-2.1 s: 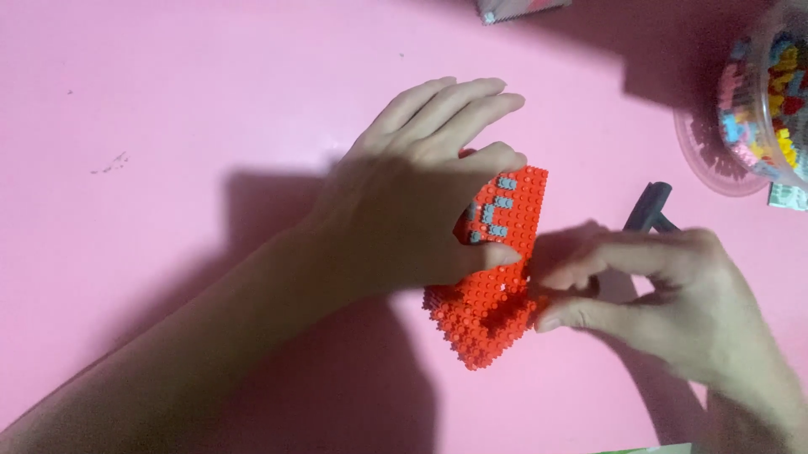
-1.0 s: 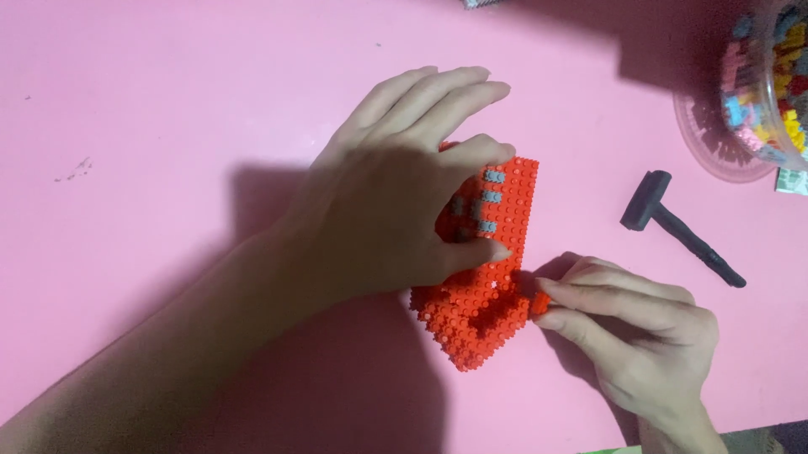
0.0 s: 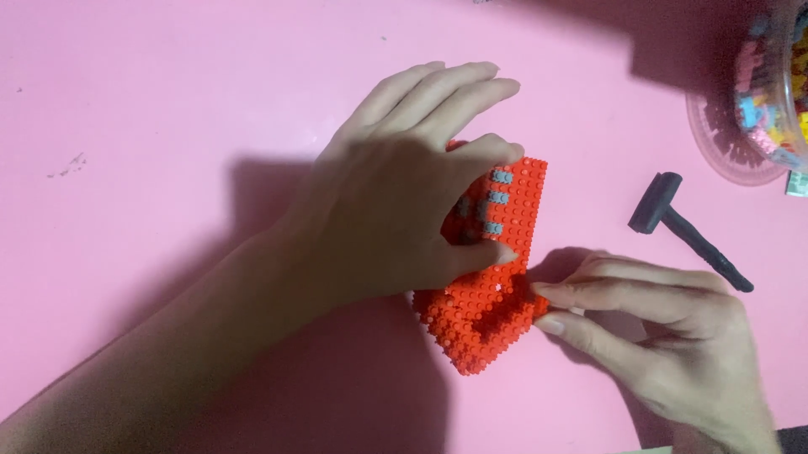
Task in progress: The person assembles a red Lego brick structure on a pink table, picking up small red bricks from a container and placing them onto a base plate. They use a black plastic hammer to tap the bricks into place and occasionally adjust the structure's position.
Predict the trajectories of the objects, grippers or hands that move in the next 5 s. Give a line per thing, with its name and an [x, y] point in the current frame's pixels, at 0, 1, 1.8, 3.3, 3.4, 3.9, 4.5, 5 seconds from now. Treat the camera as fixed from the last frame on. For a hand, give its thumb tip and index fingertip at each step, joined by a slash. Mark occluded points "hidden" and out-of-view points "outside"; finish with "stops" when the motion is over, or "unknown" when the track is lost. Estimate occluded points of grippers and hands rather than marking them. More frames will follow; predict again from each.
red house-shaped brick plate with grey letters: [485, 256] [488, 260] [499, 245] [605, 357] [640, 397] [650, 448] outside [638, 399]
left hand: [499, 253]/[500, 169] [504, 253]/[511, 159] [531, 219]/[482, 173] [527, 453]/[630, 263] [546, 423]/[617, 287] outside/[665, 382] outside/[675, 423] outside
right hand: [540, 325]/[536, 297] [539, 300]/[560, 316] [487, 311]/[575, 244] [578, 420]/[633, 337] outside/[641, 361] outside/[614, 383] outside/[619, 342] [605, 369]/[649, 319]

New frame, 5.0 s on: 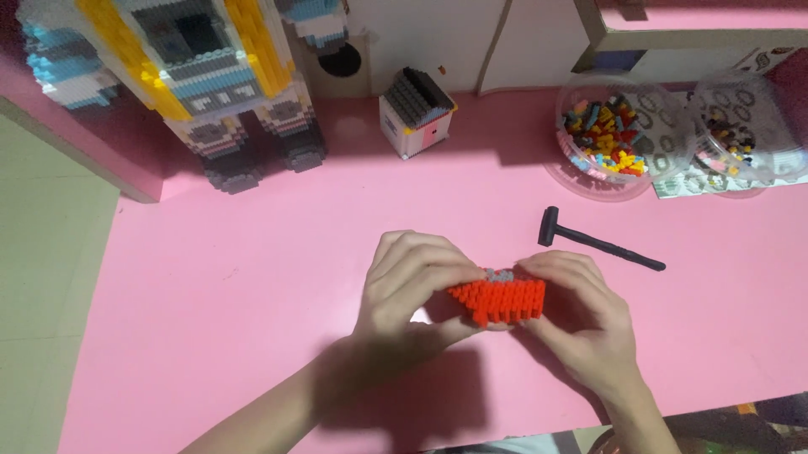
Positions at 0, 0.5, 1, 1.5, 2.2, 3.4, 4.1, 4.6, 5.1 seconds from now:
red house-shaped brick plate with grey letters: [501, 296] [502, 289] [498, 265] [502, 275] [500, 267] [509, 278] [507, 285] [507, 288] [507, 281]
left hand: [504, 315]/[479, 275] [500, 308]/[475, 271] [458, 264]/[453, 241] [486, 289]/[459, 252] [473, 275]/[452, 241] [458, 322]/[458, 251] [462, 312]/[458, 263] [463, 325]/[488, 247] [469, 311]/[485, 246]
right hand: [515, 310]/[523, 272] [539, 290]/[540, 281] [544, 282]/[547, 273] [550, 283]/[556, 273] [558, 283]/[564, 281] [543, 317]/[547, 300] [543, 312]/[560, 261] [703, 173]/[701, 172] [628, 160]/[623, 152]

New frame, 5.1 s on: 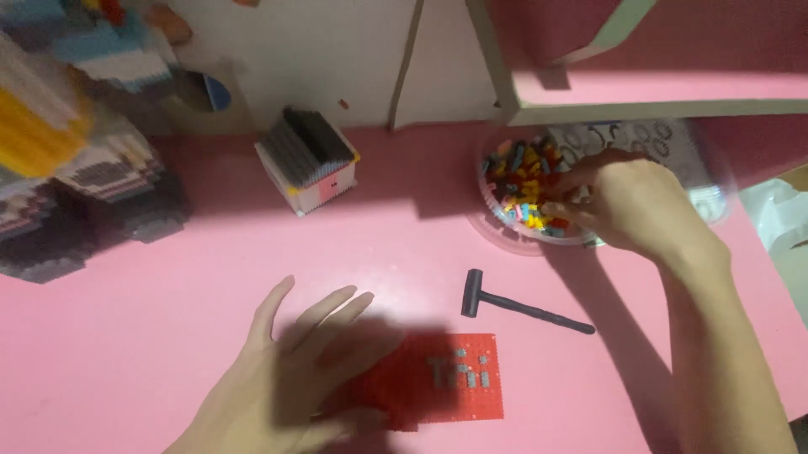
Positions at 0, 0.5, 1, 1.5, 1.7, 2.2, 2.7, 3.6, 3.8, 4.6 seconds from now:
small red brick: hidden hidden [582, 184] [621, 184] [596, 180] [533, 397] [401, 376] [394, 379] [397, 377] hidden
left hand: [377, 430]/[397, 335] [384, 437]/[378, 312] [392, 429]/[374, 322] [382, 419]/[360, 346] [379, 423]/[365, 354] [367, 415]/[361, 344] [350, 397]/[349, 380] [348, 385]/[357, 376] [352, 380]/[358, 372] [365, 403]/[360, 361]
right hand: [556, 209]/[551, 198] [550, 219]/[546, 216] [590, 185]/[591, 179] [614, 189]/[622, 175] [590, 187]/[596, 169] [518, 406]/[533, 384] [411, 385]/[407, 372] [395, 390]/[390, 366] [399, 390]/[394, 366] [397, 380]/[393, 370]

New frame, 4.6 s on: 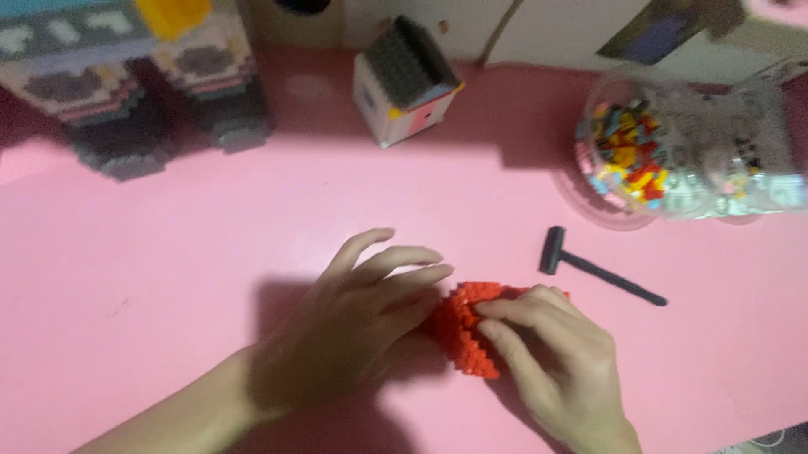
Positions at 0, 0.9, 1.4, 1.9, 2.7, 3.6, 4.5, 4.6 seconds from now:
small red brick: hidden hidden hidden hidden hidden hidden [606, 351] [585, 357]
left hand: [447, 345]/[442, 304] [509, 330]/[520, 287] [480, 322]/[494, 266] [480, 341]/[450, 297] [423, 320]/[451, 295] [447, 353]/[454, 294] [478, 405]/[487, 274] [485, 393]/[491, 281]
right hand: [486, 326]/[480, 316] [659, 138]/[646, 117] [654, 135]/[650, 127] [680, 149]/[673, 135] [692, 181]/[691, 177] [662, 129]/[661, 142] [608, 362]/[606, 347] [591, 367]/[593, 354]

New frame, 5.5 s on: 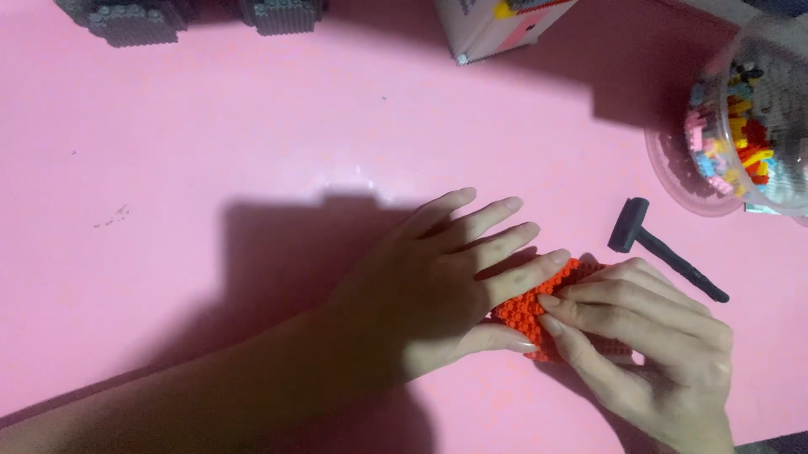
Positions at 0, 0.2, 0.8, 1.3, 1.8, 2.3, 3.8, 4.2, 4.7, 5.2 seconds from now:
red house-shaped brick plate with grey letters: [559, 309] [558, 309] [561, 305] [564, 298] [577, 312] [562, 300] [572, 339] [541, 333] [541, 344] [539, 349]
small red brick: hidden hidden hidden hidden hidden hidden hidden hidden [650, 335] [627, 330]
left hand: [529, 349]/[556, 257] [525, 347]/[554, 256] [530, 344]/[559, 258] [528, 341]/[554, 256] [517, 312]/[568, 225] [556, 366]/[543, 218] [548, 363]/[563, 229] [492, 314]/[552, 234] [519, 349]/[549, 242] [509, 343]/[547, 248]
right hand: [542, 321]/[546, 313] [539, 332]/[541, 318] [563, 346]/[540, 306] [557, 356]/[541, 320] [699, 354]/[730, 324] outside/[801, 161] [735, 155]/[725, 145] [733, 145]/[735, 130] [645, 356]/[667, 346] [626, 310]/[618, 323]

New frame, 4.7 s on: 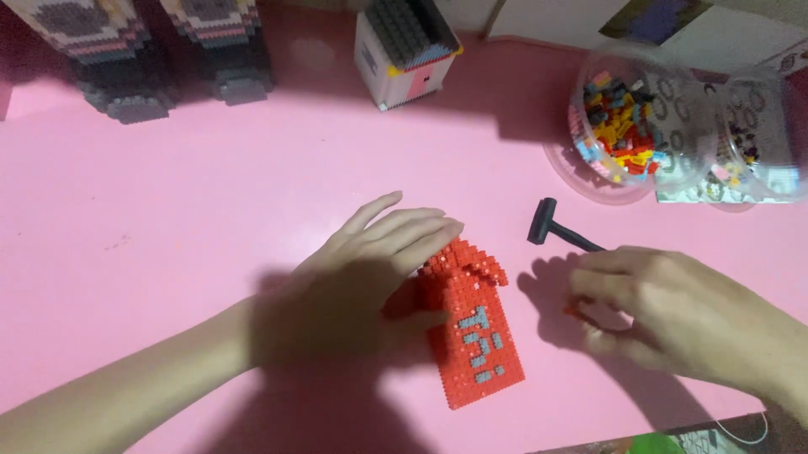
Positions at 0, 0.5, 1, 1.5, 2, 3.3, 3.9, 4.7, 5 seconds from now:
red house-shaped brick plate with grey letters: [471, 322] [468, 325] [471, 327] [470, 326] [476, 322] [467, 311] [469, 311] [465, 308] [460, 305]
small red brick: [572, 308] [554, 307] [538, 306] [519, 282] [535, 281] [494, 277] [489, 274] hidden hidden
left hand: [444, 322]/[457, 230] [438, 319]/[456, 235] [440, 316]/[457, 236] [435, 312]/[456, 236] [443, 316]/[475, 237] [435, 306]/[467, 240] [437, 307]/[465, 243] [441, 286]/[470, 241] [451, 274]/[470, 235]
right hand: [572, 328]/[591, 317] [555, 291]/[553, 306] [528, 305]/[556, 307] [550, 301]/[542, 276] [536, 289]/[538, 272] [495, 284]/[500, 261] [494, 284]/[498, 260] [482, 268]/[478, 249] [479, 284]/[487, 253]

